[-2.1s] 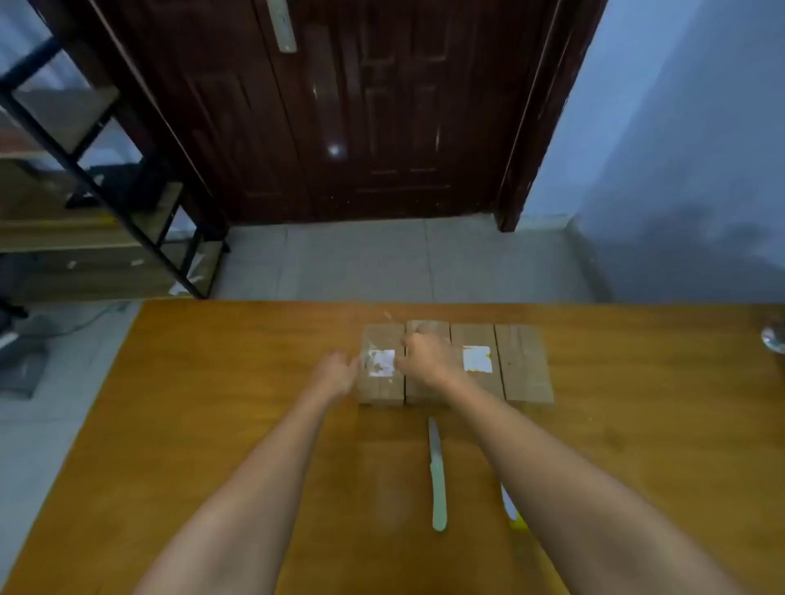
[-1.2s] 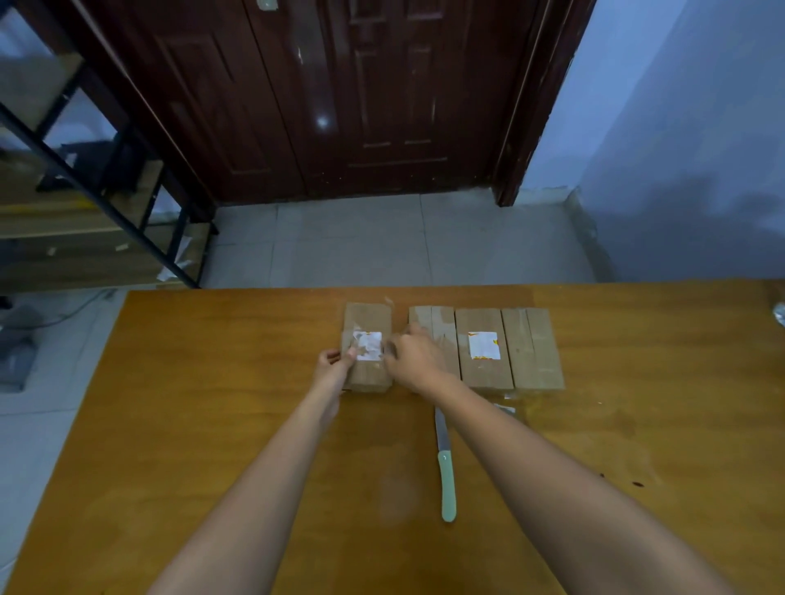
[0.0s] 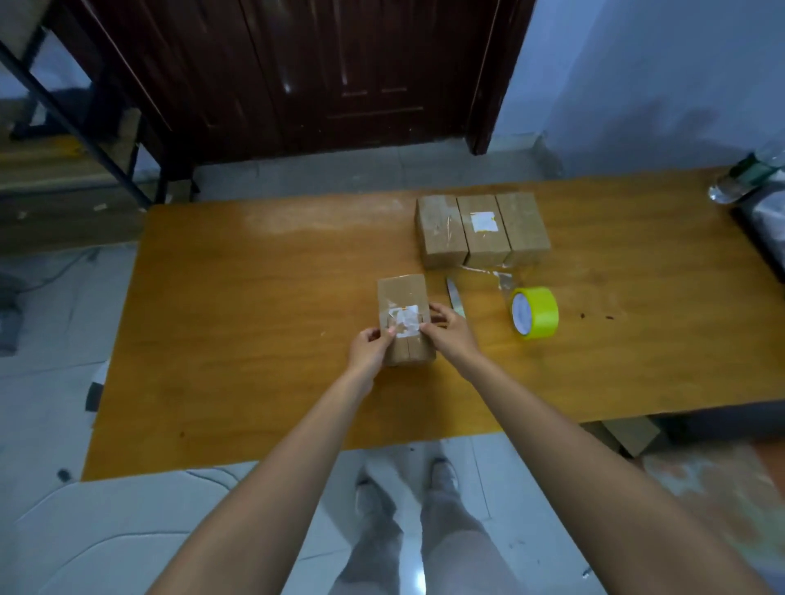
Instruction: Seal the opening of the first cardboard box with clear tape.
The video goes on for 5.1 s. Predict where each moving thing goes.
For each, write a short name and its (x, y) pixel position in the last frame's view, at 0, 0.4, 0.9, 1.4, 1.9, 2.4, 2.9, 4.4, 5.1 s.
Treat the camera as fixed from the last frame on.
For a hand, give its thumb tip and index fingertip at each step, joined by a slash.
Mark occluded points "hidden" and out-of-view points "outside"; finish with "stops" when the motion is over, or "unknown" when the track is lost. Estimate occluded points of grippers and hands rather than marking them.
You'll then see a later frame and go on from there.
yellowish roll of clear tape: (535, 313) (535, 313) (535, 313) (535, 313) (532, 307) (551, 274) (583, 284) (479, 313) (471, 315)
left hand: (394, 327)/(393, 331) (402, 339)/(400, 344) (403, 336)/(397, 341) (408, 321)/(388, 324) (487, 285)/(491, 282) (513, 275)/(527, 246) (526, 297)/(528, 290) (387, 320)/(373, 313) (383, 323)/(374, 320)
right hand: (419, 323)/(426, 303) (426, 331)/(429, 318) (464, 327)/(477, 321) (484, 303)/(503, 287) (524, 277)/(525, 298) (542, 259)/(552, 281) (590, 263)/(590, 287) (477, 328)/(477, 304) (468, 327)/(467, 304)

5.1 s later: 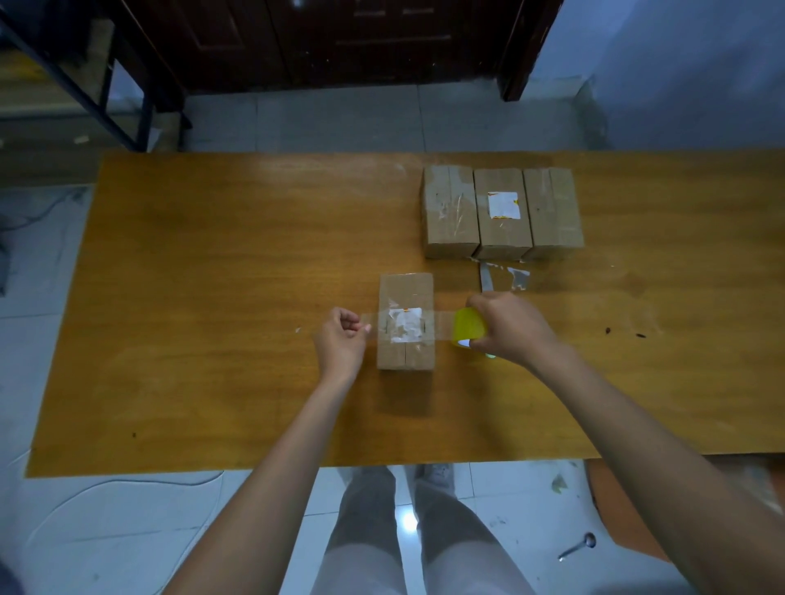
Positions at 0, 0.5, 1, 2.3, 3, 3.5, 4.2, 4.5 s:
cardboard box with torn white label: (406, 323) (414, 321) (415, 322) (383, 326) (353, 327) (323, 334) stops
yellowish roll of clear tape: (473, 326) (476, 324) (477, 327) (436, 331) (418, 330) (417, 333) (424, 331) (436, 332)
left hand: (368, 325)/(357, 322) (403, 325)/(378, 305) (454, 353)/(385, 319) (409, 301)/(391, 275) (368, 302)/(352, 281) (331, 309)/(316, 286) stops
right hand: (468, 342)/(470, 313) (469, 337)/(474, 311) (471, 341)/(477, 315) (435, 345)/(432, 319) (443, 343)/(434, 314) (447, 338)/(432, 314) (446, 339)/(439, 312) (462, 338)/(452, 316)

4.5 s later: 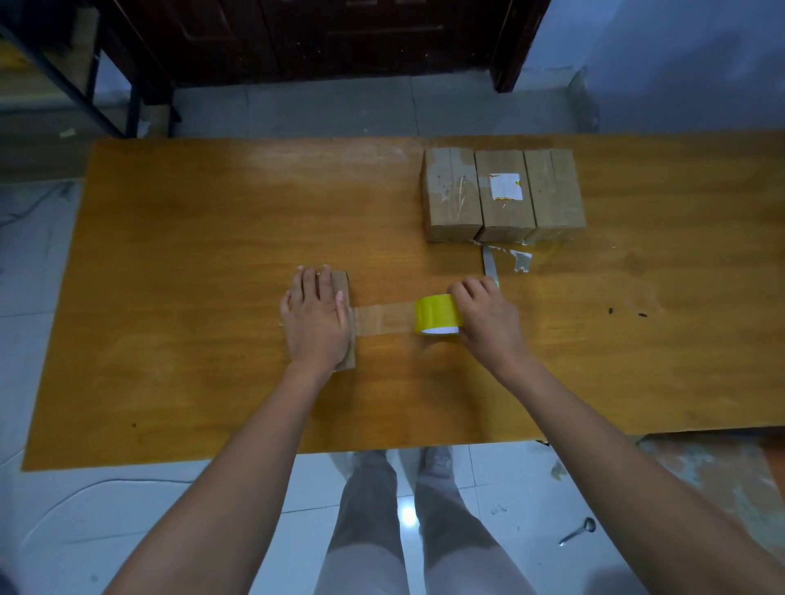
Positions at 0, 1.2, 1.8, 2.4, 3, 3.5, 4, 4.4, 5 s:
cardboard box with torn white label: (326, 320) (311, 322) (294, 325) stops
yellowish roll of clear tape: (440, 314) (470, 319) (428, 313) stops
knife with pale green handle: (492, 272) (492, 272) (492, 272) (510, 338) (365, 347) (332, 338) (325, 354) (326, 353) (350, 352)
left hand: (336, 293)/(319, 272) (322, 295)/(307, 273) (305, 299)/(290, 278) stops
right hand: (467, 320)/(457, 298) (498, 328)/(489, 302) (499, 306)/(518, 305) (512, 351)/(507, 364) (374, 357)/(390, 346) (347, 349)/(354, 358) (331, 368)/(337, 380) (329, 367)/(338, 377) (349, 368)/(359, 378)

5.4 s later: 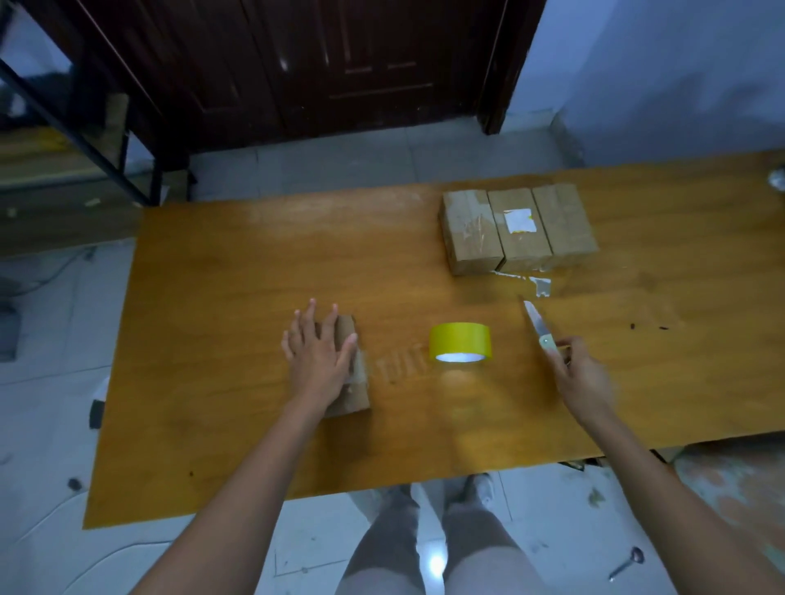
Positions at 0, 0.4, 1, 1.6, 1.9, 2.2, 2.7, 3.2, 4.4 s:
cardboard box with torn white label: (337, 366) (337, 363) (406, 334) (431, 325) (426, 306) (429, 314) (426, 320) (423, 321) (344, 356)
left hand: (350, 334)/(331, 308) (370, 367)/(300, 338) (427, 353)/(364, 309) (418, 324)/(425, 322) (408, 304)/(409, 300) (396, 306)/(413, 306) (410, 303)/(404, 311) (419, 305)/(398, 319) (311, 348)/(313, 356)
right hand: (550, 346)/(561, 347) (550, 330)/(570, 326) (416, 321)/(408, 319) (470, 297)/(444, 311) (419, 307)/(446, 282) (455, 301)/(444, 302) (428, 302)/(448, 312) (422, 319)/(435, 317) (452, 335)/(466, 335)

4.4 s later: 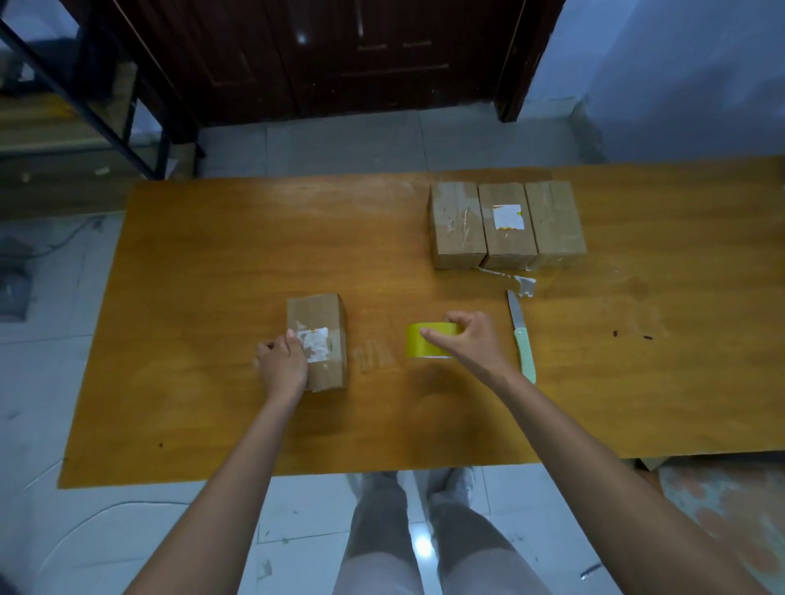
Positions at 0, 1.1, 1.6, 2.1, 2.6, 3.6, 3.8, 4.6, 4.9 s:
cardboard box with torn white label: (318, 342) (410, 315) stops
yellowish roll of clear tape: (433, 340) (621, 348) (611, 350) (572, 339) (532, 346) (547, 306) (538, 310) (529, 304) (526, 304)
left hand: (284, 333)/(289, 340) (531, 385)/(558, 351) (489, 400)/(490, 384) (423, 390)/(419, 383) (379, 375)/(367, 370) (415, 338)/(409, 336) (412, 342)/(405, 341) (401, 328)/(400, 326) (396, 326)/(397, 324)
right hand: (421, 330)/(436, 331) (627, 339)/(668, 347) (624, 342)/(663, 356) (574, 327)/(605, 347) (531, 330)/(545, 351) (558, 280)/(576, 304) (545, 282)/(566, 307) (528, 277)/(551, 302) (527, 274)/(542, 298)

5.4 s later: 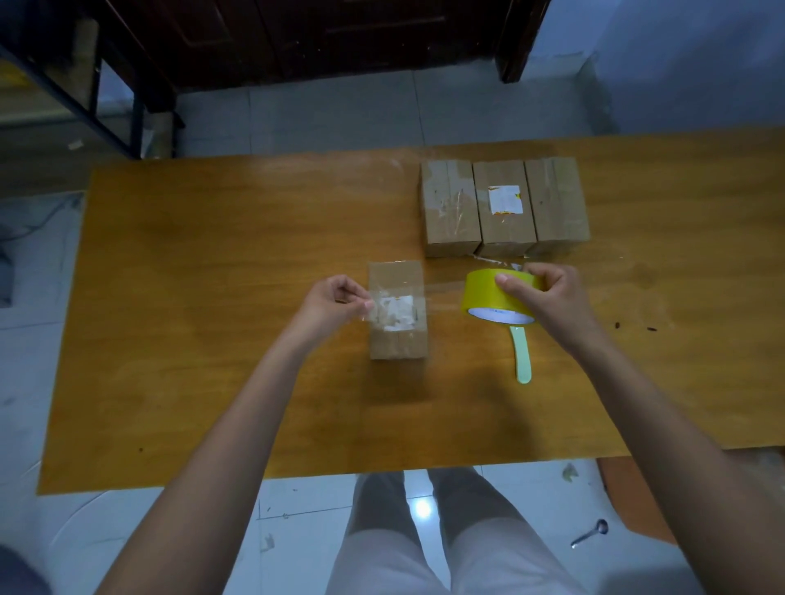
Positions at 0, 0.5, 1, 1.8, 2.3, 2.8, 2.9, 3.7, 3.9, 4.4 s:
cardboard box with torn white label: (397, 310) (397, 310) (397, 310) (398, 308) (385, 301) (356, 284) (358, 280) (380, 260) (390, 257) (406, 260)
yellowish roll of clear tape: (502, 297) (486, 308) (476, 315) (485, 315) (475, 302) (504, 294) (503, 293) (458, 297) (457, 294) (463, 288)
left hand: (373, 301)/(366, 297) (365, 309)/(357, 303) (339, 317)/(343, 305) (430, 339)/(384, 305) (419, 332)/(365, 304) (386, 315)/(332, 284) (385, 314)/(330, 283) (392, 313)/(369, 268) (385, 285)/(410, 256) (402, 249)/(392, 269)
right hand: (495, 276)/(517, 295) (479, 290)/(499, 311) (468, 300)/(489, 318) (481, 297)/(491, 296) (477, 326)/(495, 300) (522, 303)/(526, 288) (525, 302)/(525, 287) (491, 307)/(488, 286) (474, 304)/(471, 286) (485, 283)/(473, 263)

